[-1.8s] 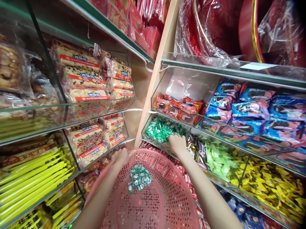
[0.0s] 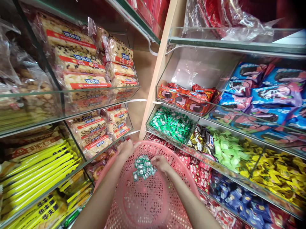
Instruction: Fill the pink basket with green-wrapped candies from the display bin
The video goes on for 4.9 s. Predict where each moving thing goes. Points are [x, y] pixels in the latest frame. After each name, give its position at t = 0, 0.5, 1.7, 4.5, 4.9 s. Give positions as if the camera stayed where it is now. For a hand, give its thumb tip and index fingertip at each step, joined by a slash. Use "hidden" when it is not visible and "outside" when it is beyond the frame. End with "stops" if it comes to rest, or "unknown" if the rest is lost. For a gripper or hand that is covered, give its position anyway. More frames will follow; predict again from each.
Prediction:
pink perforated plastic basket: [146, 191] [146, 190] [149, 184] [154, 172] [160, 174]
left hand: [140, 141]/[132, 146] [140, 141]/[132, 146] [140, 140]/[132, 144] [146, 135]/[150, 135] [143, 143]/[143, 143]
right hand: [150, 163]/[151, 163] [151, 155]/[152, 158] [169, 141]/[166, 138] [144, 144]/[144, 138] [149, 146]/[148, 139]

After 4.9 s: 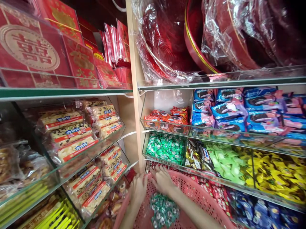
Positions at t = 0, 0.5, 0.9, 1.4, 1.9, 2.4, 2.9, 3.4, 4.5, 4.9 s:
pink perforated plastic basket: [171, 211] [165, 208] [163, 209] [164, 210] [165, 214] [166, 215] [165, 208] [166, 209] [166, 214] [166, 214]
green-wrapped candy: hidden hidden hidden hidden hidden hidden hidden [167, 153] [158, 180] [160, 193]
left hand: [146, 176]/[146, 175] [145, 172]/[143, 179] [148, 172]/[144, 174] stops
right hand: [152, 177]/[150, 170] [152, 181]/[148, 171] [158, 159]/[157, 162] [171, 153]/[171, 155] [159, 189]/[158, 193] [162, 200]/[162, 202] [163, 159]/[164, 166] [170, 155]/[168, 153] [159, 182]/[160, 182] [163, 199]/[163, 195]

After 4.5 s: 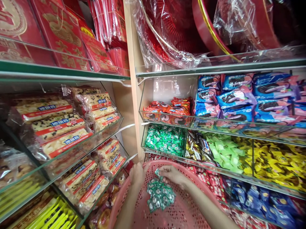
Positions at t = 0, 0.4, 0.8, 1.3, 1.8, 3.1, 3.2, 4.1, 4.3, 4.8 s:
pink perforated plastic basket: [166, 203] [166, 203] [166, 203] [166, 201] [166, 197] [166, 201] [166, 200] [166, 194] [166, 197] [166, 199]
green-wrapped candy: [157, 172] [159, 184] [161, 183] hidden hidden hidden hidden hidden hidden hidden
green-wrapped candy: hidden hidden hidden hidden hidden hidden hidden [159, 146] [158, 143] [163, 178]
right hand: [158, 174]/[160, 174] [162, 190]/[162, 185] [164, 191]/[163, 187] [158, 163]/[160, 166] [165, 143]/[164, 145] unknown

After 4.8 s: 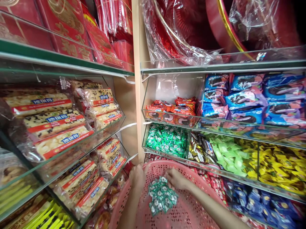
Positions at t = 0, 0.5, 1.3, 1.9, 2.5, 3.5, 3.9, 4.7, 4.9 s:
pink perforated plastic basket: [167, 202] [167, 204] [167, 200] [168, 206] [169, 214] [169, 208] [168, 205] [169, 209] [169, 211]
green-wrapped candy: hidden hidden [155, 144] [159, 162] [163, 181] hidden hidden hidden hidden
green-wrapped candy: hidden hidden hidden hidden hidden hidden [168, 147] [156, 179] [159, 181]
right hand: [164, 176]/[167, 181] [165, 175]/[169, 180] [155, 144]/[157, 144] [161, 160]/[160, 161] [165, 180]/[165, 179] [162, 158]/[160, 160] [168, 149]/[168, 146] [157, 174]/[155, 170] [162, 178]/[161, 176]

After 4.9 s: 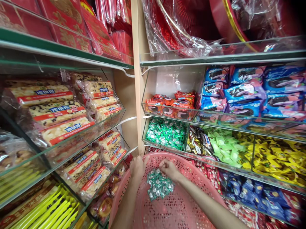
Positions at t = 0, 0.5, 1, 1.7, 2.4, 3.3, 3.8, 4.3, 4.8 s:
green-wrapped candy: [158, 172] [158, 176] [156, 180] hidden hidden hidden hidden hidden hidden
green-wrapped candy: hidden hidden hidden hidden [162, 140] [157, 173] [158, 176] [158, 176] hidden
right hand: [160, 169]/[160, 167] [160, 180]/[160, 178] [160, 184]/[158, 181] [165, 144]/[164, 147] [164, 142]/[164, 141] [159, 175]/[159, 174] [159, 178]/[160, 178] [160, 177]/[160, 177] [159, 167]/[159, 171]

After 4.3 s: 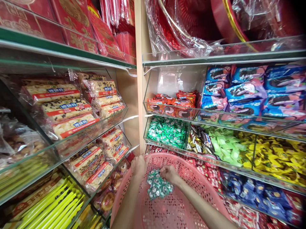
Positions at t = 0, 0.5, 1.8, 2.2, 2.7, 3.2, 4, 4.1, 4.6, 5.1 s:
pink perforated plastic basket: [167, 197] [167, 193] [168, 191] [168, 193] [168, 194] [167, 193] [168, 194] [169, 194] [169, 196] [169, 197]
green-wrapped candy: hidden hidden [163, 135] [154, 161] [158, 169] hidden hidden hidden hidden hidden
green-wrapped candy: hidden hidden hidden hidden hidden hidden [158, 136] [159, 134] [159, 162] [164, 171]
right hand: [161, 175]/[161, 174] [160, 164]/[159, 168] [162, 136]/[163, 135] [156, 164]/[156, 163] [161, 169]/[159, 169] [159, 163]/[156, 163] [160, 138]/[161, 136] [160, 136]/[162, 134] [159, 163]/[158, 162] [170, 173]/[168, 170]

